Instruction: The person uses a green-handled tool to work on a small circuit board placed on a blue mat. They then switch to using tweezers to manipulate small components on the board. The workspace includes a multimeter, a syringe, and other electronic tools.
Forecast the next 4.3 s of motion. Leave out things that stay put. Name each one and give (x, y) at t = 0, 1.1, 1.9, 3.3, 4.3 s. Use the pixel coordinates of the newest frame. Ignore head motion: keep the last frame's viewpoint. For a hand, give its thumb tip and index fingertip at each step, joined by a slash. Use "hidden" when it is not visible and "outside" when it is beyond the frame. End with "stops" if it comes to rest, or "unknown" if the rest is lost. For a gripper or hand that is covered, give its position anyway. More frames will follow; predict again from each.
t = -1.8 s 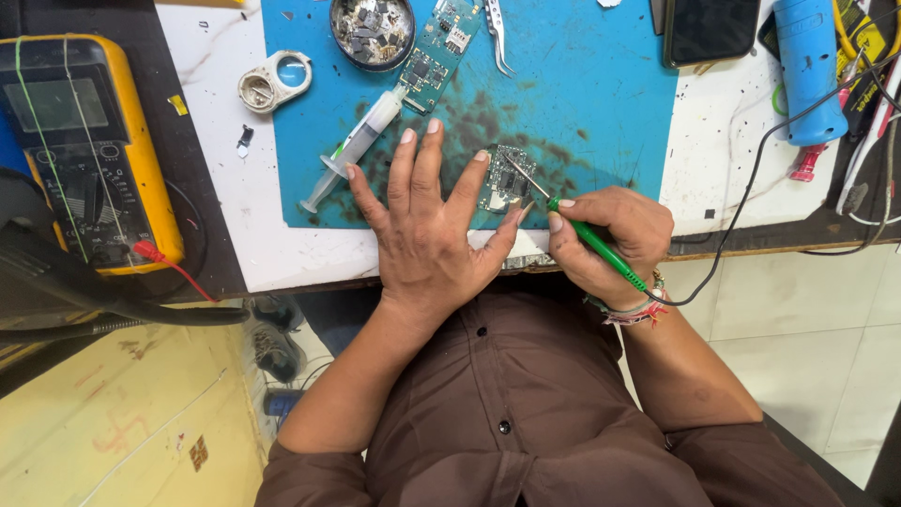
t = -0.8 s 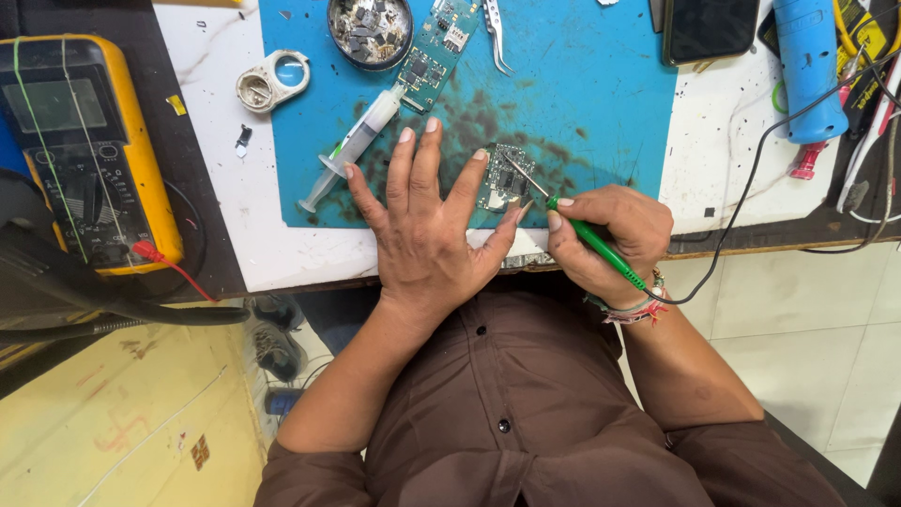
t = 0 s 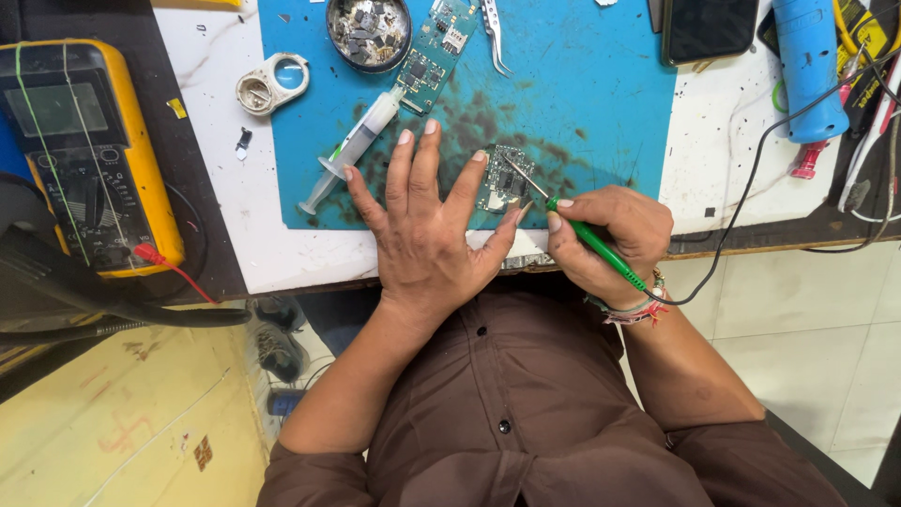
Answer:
small square circuit board: (505, 179) (504, 178) (472, 178) stops
left hand: (517, 210)/(478, 159) (523, 216)/(477, 159) (465, 223)/(476, 177) (487, 219)/(481, 183) (487, 218)/(482, 184)
right hand: (555, 212)/(568, 204) (560, 210)/(576, 203) (563, 220)/(579, 216) stops

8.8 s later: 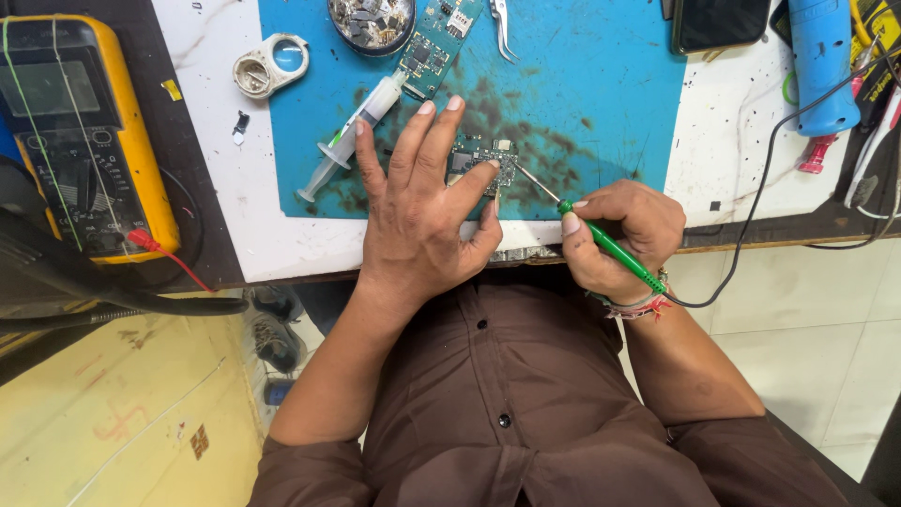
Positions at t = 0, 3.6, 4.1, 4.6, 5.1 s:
small square circuit board: (483, 165) (489, 167) (494, 174) stops
left hand: (496, 207)/(491, 171) (492, 202)/(484, 142) (505, 201)/(483, 141) (506, 203)/(483, 143) (506, 211)/(483, 155)

